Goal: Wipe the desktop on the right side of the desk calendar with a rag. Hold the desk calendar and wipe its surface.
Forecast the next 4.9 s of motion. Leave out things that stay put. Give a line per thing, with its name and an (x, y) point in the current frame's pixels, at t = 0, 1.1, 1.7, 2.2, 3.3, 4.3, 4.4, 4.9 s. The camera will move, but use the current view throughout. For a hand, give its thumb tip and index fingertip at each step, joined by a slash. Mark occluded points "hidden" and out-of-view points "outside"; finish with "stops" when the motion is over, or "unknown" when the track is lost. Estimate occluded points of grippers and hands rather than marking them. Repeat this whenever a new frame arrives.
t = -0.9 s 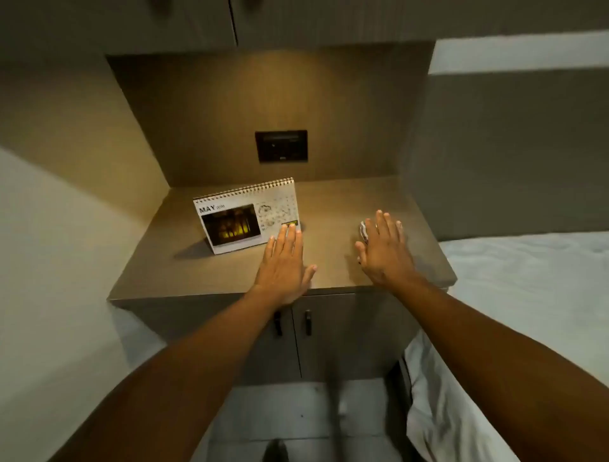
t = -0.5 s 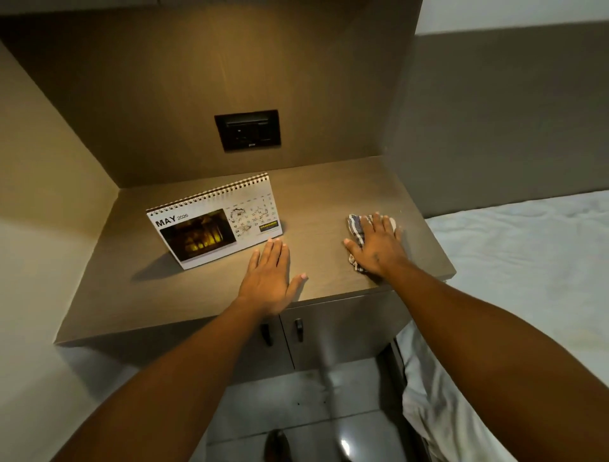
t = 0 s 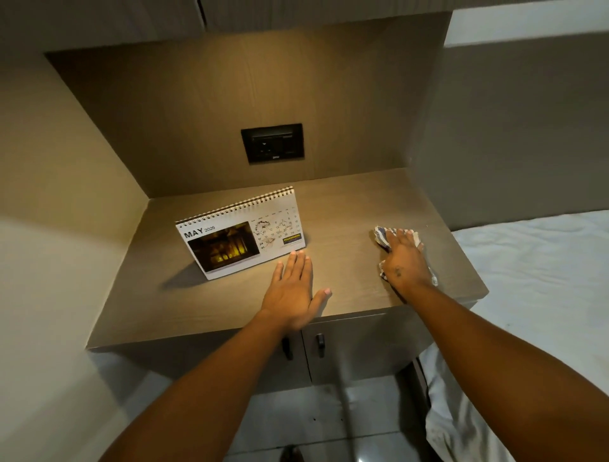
blue and white checkered rag: (402, 252) (261, 224) (249, 229) (267, 218) (248, 229) (224, 240) (219, 237) (229, 232)
left hand: (327, 286)/(307, 255) (242, 208)/(247, 187) (245, 206)/(250, 186) (241, 207)/(245, 188) stops
right hand: (384, 259)/(389, 228) (265, 230)/(281, 215) (257, 236)/(271, 217) (276, 223)/(291, 207) (264, 235)/(277, 220) (242, 249)/(255, 225) (237, 241)/(250, 219) (250, 244)/(264, 223)

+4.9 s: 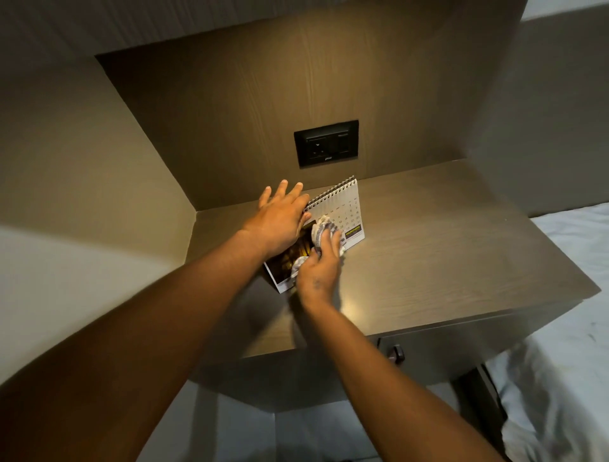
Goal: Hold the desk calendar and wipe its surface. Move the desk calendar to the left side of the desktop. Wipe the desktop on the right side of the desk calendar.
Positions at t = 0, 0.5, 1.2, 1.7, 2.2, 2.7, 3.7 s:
white spiral-bound desk calendar: (312, 234) (311, 234) (312, 235) (311, 235) (280, 233) (230, 228) (228, 228)
blue and white checkered rag: (321, 242) (313, 253) (394, 266) (358, 287) (358, 287) (358, 287) (401, 262)
left hand: (308, 212)/(308, 194) (308, 211)/(307, 194) (309, 213)/(307, 194) (268, 188)/(219, 170) (219, 210)/(228, 232) (169, 206)/(180, 219) (346, 275)/(323, 251)
right hand: (317, 252)/(329, 228) (312, 260)/(323, 235) (372, 260)/(368, 232) (354, 202)/(382, 193) (308, 177)/(325, 197) (254, 179)/(272, 195) (384, 276)/(373, 240)

